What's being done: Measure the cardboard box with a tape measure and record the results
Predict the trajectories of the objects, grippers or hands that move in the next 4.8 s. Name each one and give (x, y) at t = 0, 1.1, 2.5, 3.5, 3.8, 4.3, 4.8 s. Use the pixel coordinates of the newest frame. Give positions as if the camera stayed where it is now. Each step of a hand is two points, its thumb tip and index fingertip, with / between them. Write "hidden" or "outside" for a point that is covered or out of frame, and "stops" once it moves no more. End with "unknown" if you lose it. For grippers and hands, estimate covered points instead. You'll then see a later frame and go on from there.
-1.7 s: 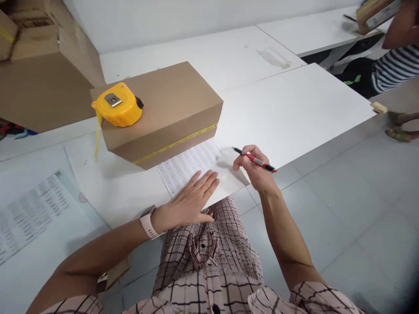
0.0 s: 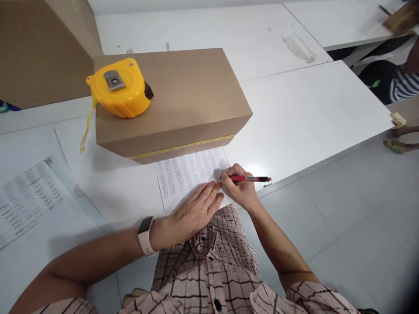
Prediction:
yellow tape measure: (120, 89) (120, 89) (120, 89) (120, 89) (120, 89) (127, 91) (174, 130)
red and black pen: (244, 179) (246, 177) (248, 178) (259, 178) (261, 161) (257, 168) (257, 168)
paper record sheet: (192, 178) (192, 178) (193, 177) (194, 178) (194, 177) (214, 242) (214, 242)
left hand: (209, 210)/(221, 195) (209, 210)/(221, 195) (210, 208)/(221, 195) (208, 209)/(221, 194) (211, 209)/(222, 196) (145, 110)/(109, 57) (186, 139)/(174, 94)
right hand: (222, 174)/(229, 181) (223, 173)/(229, 180) (225, 173)/(232, 180) (233, 168)/(237, 175) (256, 157)/(249, 149) (265, 153)/(261, 140) (262, 125)/(221, 122)

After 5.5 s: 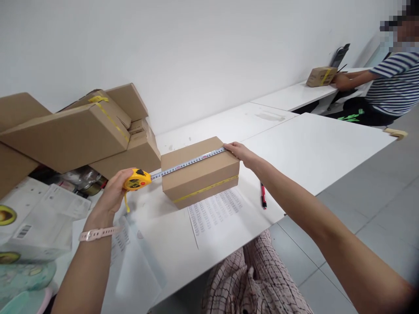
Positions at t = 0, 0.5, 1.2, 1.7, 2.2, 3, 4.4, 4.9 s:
yellow tape measure: (137, 180) (148, 175) (220, 220) (226, 208) (164, 222) (203, 240) (229, 245) (227, 258)
cardboard box with yellow tape: (200, 171) (200, 171) (200, 171) (200, 171) (200, 171) (201, 163) (201, 166) (199, 180)
left hand: (136, 171)/(136, 171) (147, 165)/(150, 166) (213, 210)/(218, 204) (220, 191)/(224, 195) (169, 217)/(159, 207) (206, 236)/(202, 215) (234, 247)/(227, 223) unknown
right hand: (222, 146)/(227, 150) (222, 147)/(227, 153) (194, 138)/(196, 142) (195, 142)/(198, 146) (241, 140)/(237, 144) (220, 138)/(206, 131) (211, 143)/(200, 134) (214, 159)/(208, 141)

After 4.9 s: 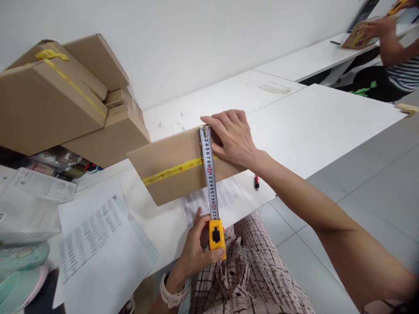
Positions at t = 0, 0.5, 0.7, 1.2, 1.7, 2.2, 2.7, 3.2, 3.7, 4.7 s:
yellow tape measure: (217, 238) (220, 245) (230, 259) (215, 250) (162, 142) stops
cardboard box with yellow tape: (187, 164) (189, 151) stops
red and black pen: (257, 181) (257, 181) (257, 181) (257, 181) (261, 170) (269, 186) (257, 195) (263, 194) stops
right hand: (204, 139)/(197, 117) (251, 136)/(235, 123) (274, 137)/(254, 138) (252, 191)/(244, 178) (262, 172)/(255, 166) (267, 182)/(261, 180) (238, 192)/(241, 190) (240, 193)/(252, 200) stops

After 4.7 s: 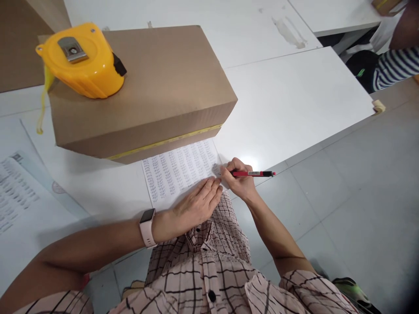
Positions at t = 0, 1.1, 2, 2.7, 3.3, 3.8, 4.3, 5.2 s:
yellow tape measure: (83, 62) (83, 62) (83, 62) (83, 62) (71, 103) (188, 230) hidden outside
red and black pen: (248, 174) (248, 174) (248, 174) (246, 148) stops
paper record sheet: (181, 173) hidden (181, 173) (159, 199) stops
right hand: (220, 167)/(231, 176) (221, 168)/(232, 176) (221, 167)/(232, 176) (252, 133)/(245, 119) (264, 128)/(267, 112) (238, 229)/(207, 211) (244, 21)/(255, 42) (189, 53)/(203, 82)

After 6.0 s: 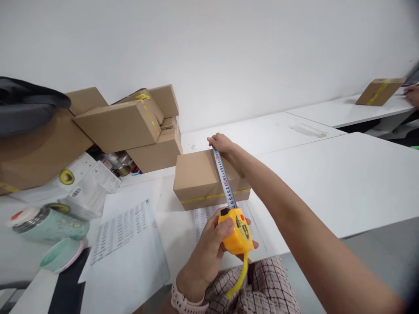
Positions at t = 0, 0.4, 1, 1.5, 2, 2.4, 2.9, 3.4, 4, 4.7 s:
yellow tape measure: (236, 231) (237, 242) (181, 212) (180, 177) (227, 230) (229, 234) (237, 238) (239, 239) (193, 268) (223, 276)
cardboard box with yellow tape: (211, 179) (211, 179) (216, 177) (217, 167) (212, 158) (208, 160) (208, 160) (208, 161) (209, 174) (247, 169)
left hand: (234, 218)/(240, 214) (235, 223)/(239, 218) (182, 208)/(176, 200) (184, 174)/(179, 168) (235, 227)/(230, 216) (238, 234)/(232, 222) (245, 239)/(236, 222) (247, 241)/(237, 221) (202, 278)/(198, 242) (224, 294)/(215, 238)
right hand: (207, 141)/(212, 149) (206, 147)/(212, 154) (256, 162)/(248, 159) (236, 139)/(236, 144) (224, 127)/(225, 141) (217, 131)/(224, 140) (216, 130)/(224, 139) (217, 129)/(224, 139) (223, 178)/(226, 175) (240, 251)/(241, 264)

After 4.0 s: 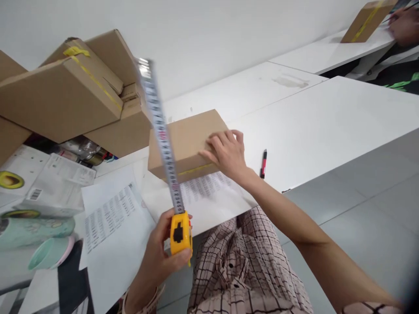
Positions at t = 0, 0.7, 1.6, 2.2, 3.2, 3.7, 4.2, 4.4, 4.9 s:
yellow tape measure: (181, 237) (210, 236) (185, 145) (209, 136) stops
cardboard box with yellow tape: (189, 146) (228, 133) stops
red and black pen: (263, 164) (263, 164) (263, 164) (267, 162) (210, 191) (213, 194) (221, 195) (219, 196) (217, 197)
paper record sheet: (206, 190) (206, 190) (218, 189) (239, 186) (239, 185) (235, 186) stops
left hand: (190, 243)/(183, 214) (213, 248)/(198, 207) (198, 163)/(193, 140) (221, 165)/(220, 138) (219, 227)/(226, 215) (220, 230)/(225, 214) stops
right hand: (200, 147)/(204, 144) (223, 212)/(225, 222) (230, 206)/(226, 193) (261, 162)/(265, 156) (211, 190)/(209, 185) (209, 196)/(216, 200) (215, 197)/(223, 204) (214, 199)/(221, 205) (213, 199)/(219, 206)

